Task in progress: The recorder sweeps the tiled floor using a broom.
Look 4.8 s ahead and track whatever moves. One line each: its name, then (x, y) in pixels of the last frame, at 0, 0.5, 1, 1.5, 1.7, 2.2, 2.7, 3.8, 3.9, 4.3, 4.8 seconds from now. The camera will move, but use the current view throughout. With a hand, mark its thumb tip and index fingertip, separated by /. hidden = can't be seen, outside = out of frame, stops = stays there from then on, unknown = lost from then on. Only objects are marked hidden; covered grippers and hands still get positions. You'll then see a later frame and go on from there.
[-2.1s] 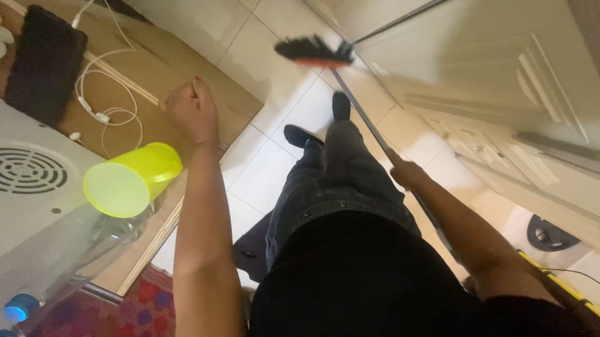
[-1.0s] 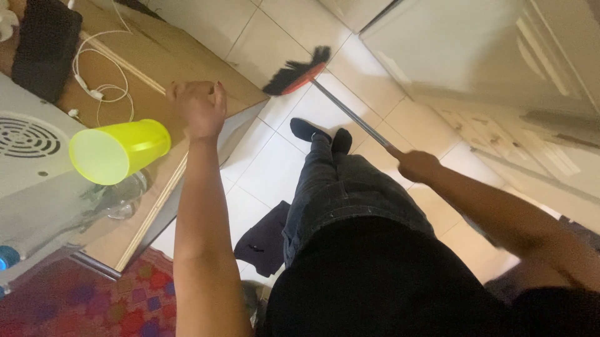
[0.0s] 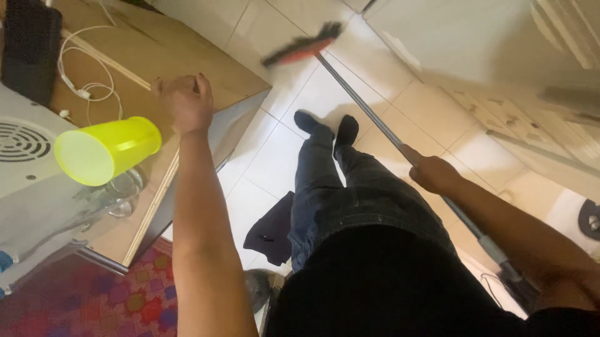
broom with orange head and gray handle: (367, 110) (338, 142) (350, 144) (362, 148) (369, 160) (351, 135) (390, 181) (360, 183) (352, 169) (401, 183) (395, 202)
left hand: (200, 74)/(199, 90) (200, 78)/(199, 94) (201, 77)/(199, 92) (205, 76)/(202, 90) (207, 76)/(203, 90) (204, 75)/(197, 94) (207, 73)/(200, 86) (220, 80)/(211, 85) stops
right hand: (415, 170)/(402, 142) (364, 171)/(359, 155) (373, 204)/(376, 177) (368, 181)/(368, 168) (375, 215)/(381, 193) (350, 163)/(353, 147) (382, 220)/(388, 205) (355, 226)/(362, 201) (348, 206)/(352, 186) (390, 213)/(395, 198) (384, 247)/(390, 226)

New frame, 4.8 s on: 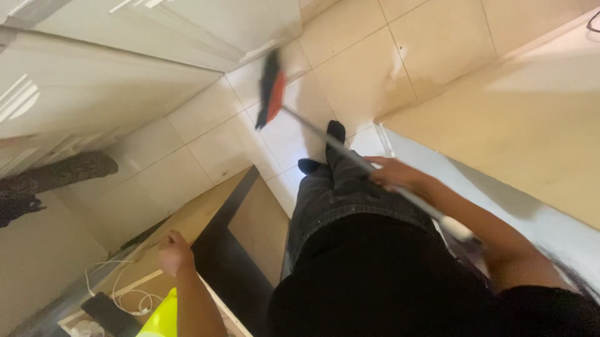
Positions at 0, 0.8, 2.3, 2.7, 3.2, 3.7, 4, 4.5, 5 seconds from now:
broom with orange head and gray handle: (336, 145) (364, 159) (354, 175) (411, 159) (381, 185) (410, 163) (341, 170) (311, 133) (345, 100)
left hand: (171, 230)/(176, 240) (177, 228)/(179, 235) (270, 222)/(268, 220) (279, 225)/(276, 223) (294, 215)/(291, 214) (294, 222)/(292, 221) (293, 214)/(290, 213) (253, 184)/(249, 188) (263, 156)/(262, 156)
right hand: (370, 178)/(362, 158) (387, 197)/(383, 173) (368, 207)/(368, 190) (411, 196)/(414, 179) (396, 215)/(392, 198) (417, 197)/(418, 175) (361, 194)/(352, 177) (324, 156)/(321, 144) (354, 128)/(354, 118)

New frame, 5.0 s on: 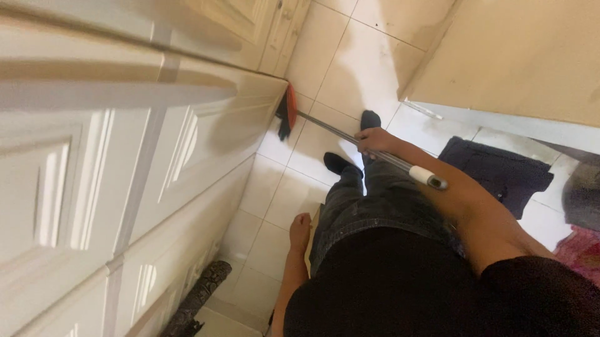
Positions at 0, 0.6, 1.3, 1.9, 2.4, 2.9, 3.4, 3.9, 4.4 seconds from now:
broom with orange head and gray handle: (337, 132) (368, 116) (364, 103) (395, 95) (393, 87) (376, 111) (406, 117) (373, 157) (394, 132)
left hand: (307, 215)/(308, 214) (309, 206)/(309, 206) (257, 96)/(261, 99) (219, 57)/(224, 60) (215, 53)/(219, 62) (222, 60)/(220, 65) (241, 82)/(239, 85) (285, 173)/(282, 168) (262, 177)/(260, 175)
right hand: (360, 150)/(356, 139) (395, 136)/(387, 127) (382, 126)/(377, 116) (417, 129)/(413, 112) (409, 115)/(404, 104) (393, 144)/(391, 130) (410, 146)/(413, 133) (382, 192)/(382, 179) (390, 172)/(397, 162)

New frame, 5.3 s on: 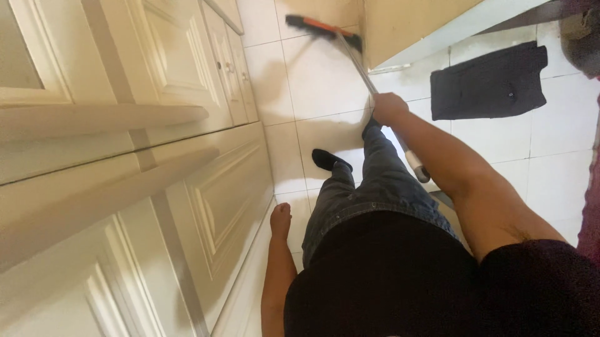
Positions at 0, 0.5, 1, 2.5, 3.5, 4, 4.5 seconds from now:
broom with orange head and gray handle: (366, 80) (390, 137) (372, 65) (387, 35) (366, 4) outside outside
left hand: (288, 204)/(289, 205) (290, 201)/(292, 202) (285, 207)/(286, 207) (279, 110)/(281, 112) (250, 76)/(253, 84) (246, 95)/(249, 101) (254, 89)/(258, 94)
right hand: (380, 116)/(379, 108) (411, 166)/(402, 148) (388, 99)/(387, 91) (409, 70)/(402, 57) (384, 41)/(381, 23) outside (374, 19)/(376, 5)

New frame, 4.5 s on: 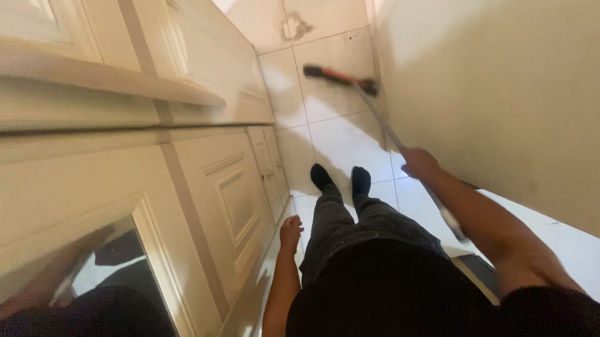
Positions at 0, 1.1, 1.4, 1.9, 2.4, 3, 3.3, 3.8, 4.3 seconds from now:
broom with orange head and gray handle: (389, 131) (355, 128) (324, 134) (345, 99) (305, 70) (358, 116) (349, 132) (370, 126) (382, 142)
left hand: (298, 217)/(299, 216) (287, 215)/(288, 215) (285, 214)/(287, 215) (285, 211)/(287, 211) (285, 193)/(287, 193) (293, 184)/(295, 186) (288, 187)/(290, 188) (287, 183)/(288, 186) (285, 188)/(286, 189)
right hand: (402, 167)/(403, 153) (373, 146)/(368, 137) (346, 152)/(344, 142) (361, 120)/(357, 112) (320, 89)/(318, 79) (385, 147)/(381, 132) (367, 153)/(363, 143) (388, 165)/(386, 145) (398, 176)/(393, 155)

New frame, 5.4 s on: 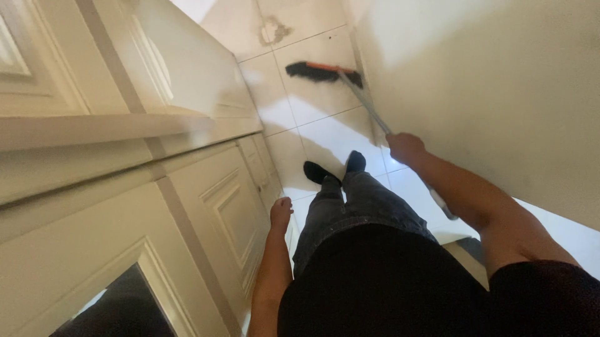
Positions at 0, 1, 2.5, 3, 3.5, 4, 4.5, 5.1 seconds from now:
broom with orange head and gray handle: (377, 118) (376, 102) (358, 31) (364, 55) (357, 25) (346, 33) outside outside
left hand: (288, 198)/(289, 199) (282, 181)/(285, 183) (275, 165)/(278, 168) (275, 147)/(278, 149) (277, 157)/(280, 161) (281, 132)/(283, 137) (269, 153)/(272, 157) (254, 141)/(259, 146)
right hand: (394, 149)/(394, 143) (395, 136)/(389, 126) (376, 69)/(373, 51) (384, 92)/(379, 74) (377, 68)/(373, 45) (361, 68)/(356, 49) (255, 19)/(251, 12) outside/(278, 3)

